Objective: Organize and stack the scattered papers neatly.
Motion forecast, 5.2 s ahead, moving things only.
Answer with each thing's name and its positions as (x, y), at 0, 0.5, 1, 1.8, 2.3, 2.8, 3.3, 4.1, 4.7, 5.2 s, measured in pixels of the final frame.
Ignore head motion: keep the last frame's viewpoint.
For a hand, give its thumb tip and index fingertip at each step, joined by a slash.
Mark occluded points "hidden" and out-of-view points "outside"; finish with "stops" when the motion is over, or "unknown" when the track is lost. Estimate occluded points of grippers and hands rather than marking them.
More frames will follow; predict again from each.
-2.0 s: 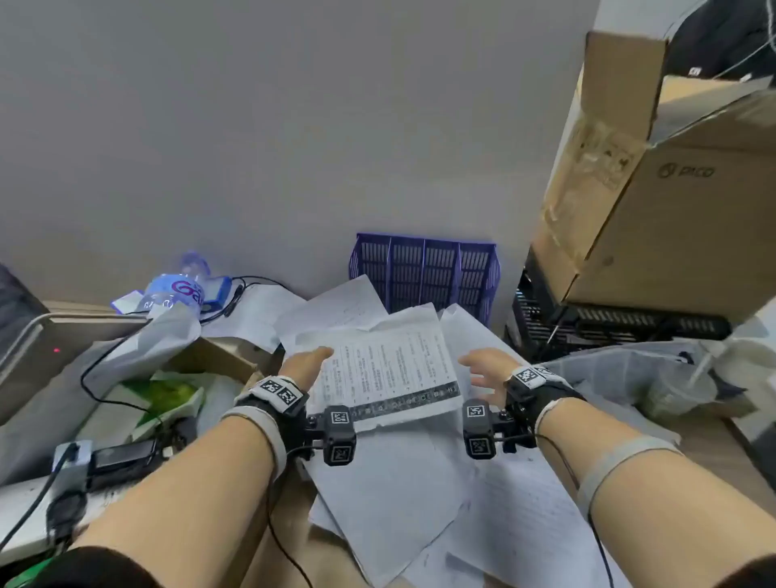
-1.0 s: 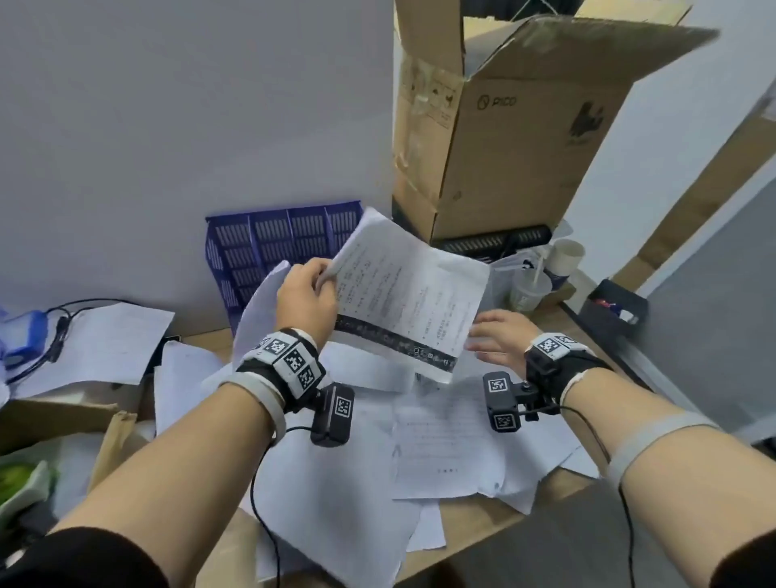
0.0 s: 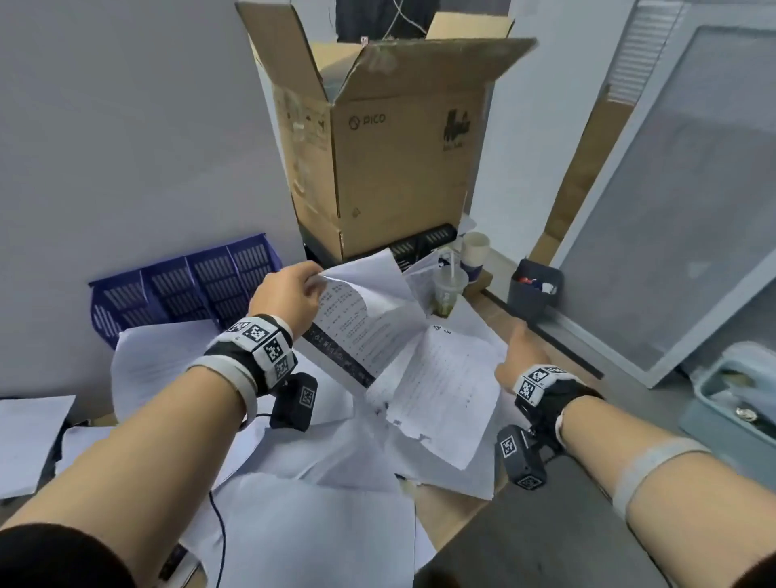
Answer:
printed sheets with black stripe: (361, 318) (425, 340) (478, 369) (487, 350) (496, 312) (494, 338) (497, 304) (560, 365) (537, 344) (545, 333)
torn printed sheet: (449, 394) (546, 318) hidden hidden hidden hidden hidden hidden hidden hidden
document with title page: hidden hidden hidden hidden hidden hidden hidden (443, 368) (426, 379) (463, 344)
left hand: (317, 280)/(321, 288) (438, 263)/(442, 263) (475, 280)/(480, 281) (438, 282)/(456, 254) (447, 268)/(432, 246) (454, 327)/(449, 321) (460, 275)/(459, 283) (514, 407)/(498, 370) (451, 361)/(439, 371) (435, 303)/(435, 306)
right hand: (507, 362)/(514, 325) (546, 220)/(539, 227) (476, 258)/(481, 254) (551, 267)/(550, 267) (533, 304)/(530, 305) (519, 344)/(517, 335) (525, 323)/(526, 312) (602, 361)/(592, 366) (567, 349)/(562, 351) (557, 342)/(556, 344)

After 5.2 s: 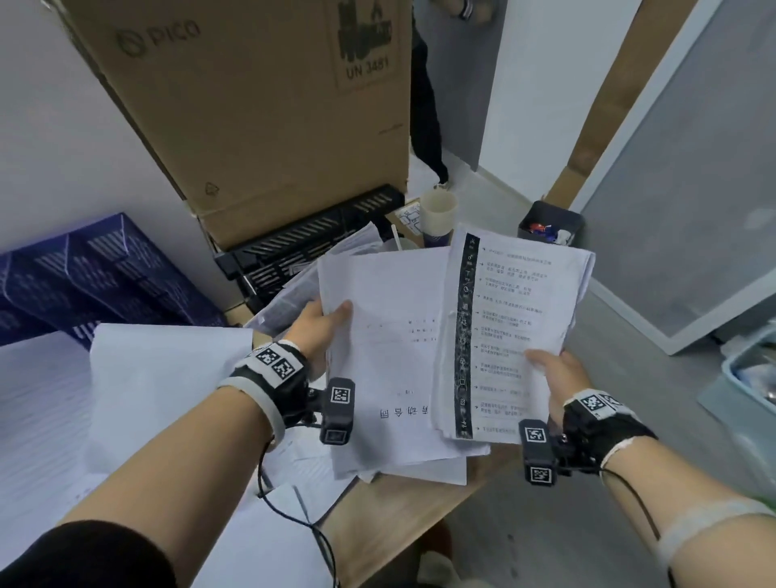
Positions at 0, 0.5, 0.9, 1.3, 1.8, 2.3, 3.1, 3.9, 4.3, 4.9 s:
printed sheets with black stripe: (509, 337) (504, 371) (502, 378) hidden hidden hidden hidden hidden hidden hidden
document with title page: (388, 358) (355, 352) (362, 326) (475, 353) (471, 359) (457, 352) (495, 386) (512, 362) stops
thick bundle of printed pages: hidden hidden hidden (344, 357) (344, 357) (344, 357) (350, 366) (360, 367) (367, 354) (361, 308)
left hand: (349, 304)/(355, 305) (304, 369)/(306, 375) (318, 349)/(320, 351) (420, 396)/(425, 401) (395, 377)/(353, 370) (414, 347)/(405, 346) (411, 414)/(382, 374) (314, 396)/(322, 378) (323, 368)/(333, 346) (325, 352)/(352, 314)
right hand: (522, 353)/(523, 351) (528, 398)/(529, 384) (507, 414)/(518, 396) (458, 416)/(460, 385) (497, 391)/(493, 380) (478, 371)/(488, 369) (541, 378)/(545, 364) (390, 396)/(400, 399) (413, 345)/(416, 350) (415, 308)/(418, 307)

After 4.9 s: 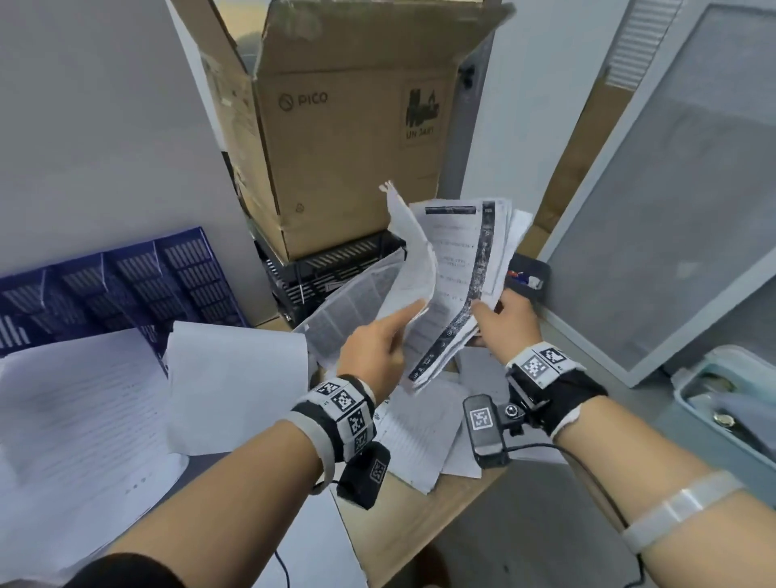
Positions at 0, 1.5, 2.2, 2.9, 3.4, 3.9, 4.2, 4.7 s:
thick bundle of printed pages: (451, 285) (419, 428) (510, 368) (451, 353) (423, 328) (432, 314) (500, 290) (530, 334)
sheet with small pictures: hidden hidden (383, 407) (355, 403) (319, 361) hidden hidden hidden
sheet with printed table: hidden hidden hidden hidden (469, 392) (469, 392) (469, 392) (445, 396)
left hand: (400, 333)/(423, 301) (367, 340)/(356, 309) (391, 424)/(373, 422) (355, 399)/(337, 409) (375, 388)/(370, 377) (387, 354)/(373, 354) (425, 334)/(424, 336) (404, 401)/(402, 360)
right hand: (470, 299)/(468, 300) (450, 391)/(451, 376) (537, 370)/(529, 362) (464, 361)/(457, 363) (427, 348)/(429, 330) (446, 364)/(440, 351) (518, 345)/(509, 333) (512, 406)/(506, 387)

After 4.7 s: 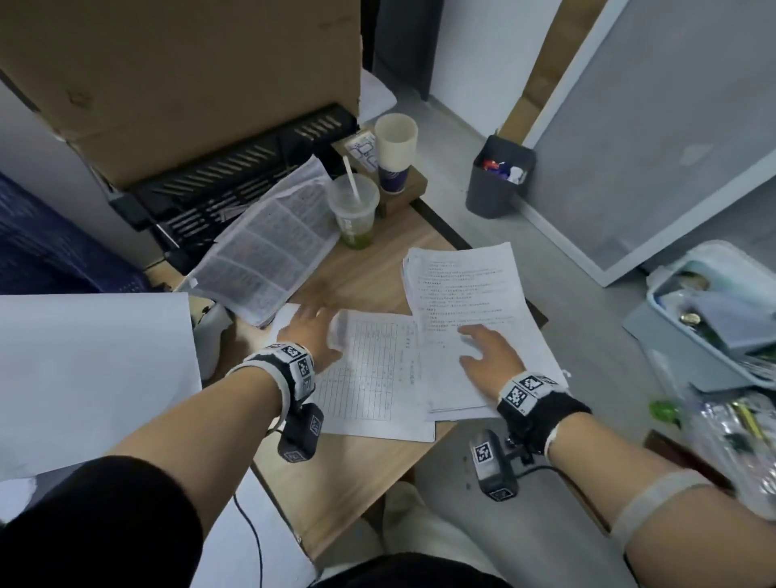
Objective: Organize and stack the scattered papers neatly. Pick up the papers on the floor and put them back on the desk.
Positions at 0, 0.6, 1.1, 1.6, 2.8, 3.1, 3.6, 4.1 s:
thick bundle of printed pages: (473, 327) (421, 455) stops
sheet with printed table: (370, 373) (341, 389) (186, 422) outside outside stops
white sheet printed on one side: (91, 376) (91, 376) (91, 376) (93, 342) (226, 267) (236, 276) (273, 293) (206, 364)
left hand: (339, 354)/(336, 302) (318, 351)/(314, 340) (167, 412)/(175, 414) outside (145, 376)/(117, 358) (243, 358)/(232, 292) (168, 261)/(174, 265) (148, 170)/(152, 183)
right hand: (466, 358)/(461, 332) (442, 364)/(438, 342) (326, 343)/(327, 317) (110, 373)/(156, 324) (272, 202)/(307, 113) (280, 202)/(325, 121) (383, 249)/(404, 200) (357, 226)/(321, 278)

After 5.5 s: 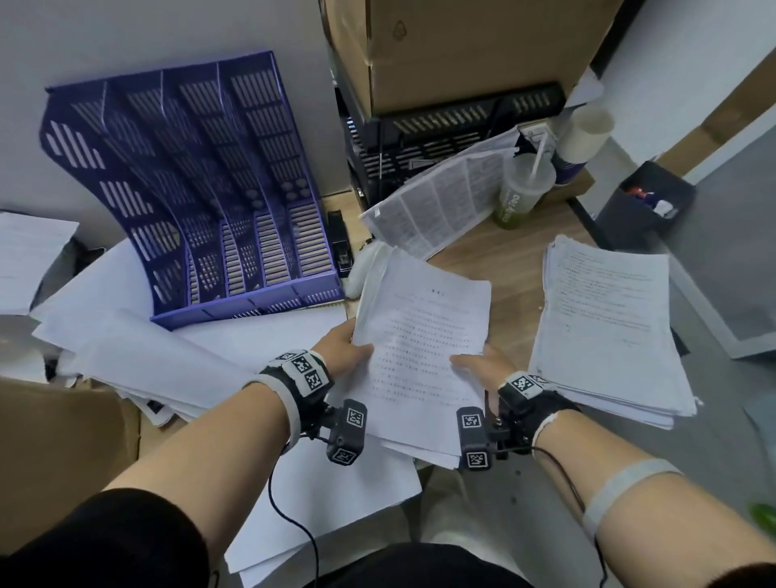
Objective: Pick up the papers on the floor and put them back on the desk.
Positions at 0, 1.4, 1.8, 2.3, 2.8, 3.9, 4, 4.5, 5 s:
white sheet printed on one side: (418, 352) (480, 352) (480, 352) (480, 352) (480, 352) hidden hidden hidden hidden
white sheet with faint print: (327, 491) (317, 502) (335, 471) (363, 395) (425, 327) (496, 325) stops
creased printed form: hidden hidden hidden hidden hidden (155, 513) (153, 515) (196, 502) (306, 375)
left hand: (376, 350)/(378, 330) (328, 423)/(324, 416) (333, 413)/(327, 403) (329, 352)/(330, 358) (378, 302)/(379, 287) (247, 458)/(238, 451) (228, 474)/(214, 449) (163, 527)/(131, 523) (235, 412)/(238, 410)
right hand: (448, 362)/(453, 348) (377, 438)/(376, 429) (384, 398)/(377, 398) (411, 364)/(436, 347) (480, 381)/(475, 366) (314, 497)/(309, 488) (287, 515)/(288, 490) (213, 514)/(214, 517) (365, 394)/(365, 375)

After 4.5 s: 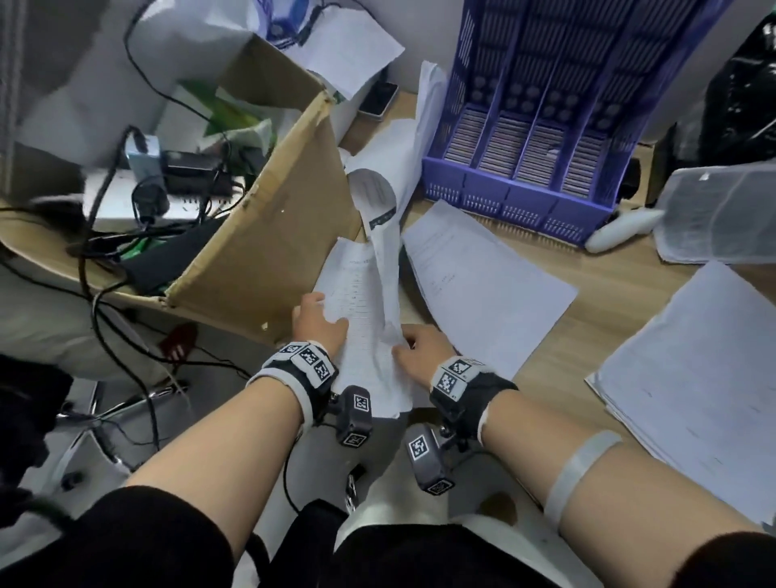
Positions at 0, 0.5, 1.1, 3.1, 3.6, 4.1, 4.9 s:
creased printed form: (361, 321) (536, 290) (744, 393) hidden hidden (682, 459) (682, 459)
crumpled text pages: (485, 429) (485, 429) (485, 429) (442, 381) (503, 447) (599, 544) outside
left hand: (343, 319)/(323, 301) (475, 269)/(476, 269) (627, 389)/(618, 405) (424, 399)/(424, 403) (487, 420)/(489, 420) (557, 459)/(563, 463) (623, 576)/outside
right hand: (392, 335)/(385, 339) (591, 336)/(596, 320) (769, 435)/(774, 431) (479, 442)/(475, 439) (540, 447)/(530, 450) (618, 544)/(672, 545) outside

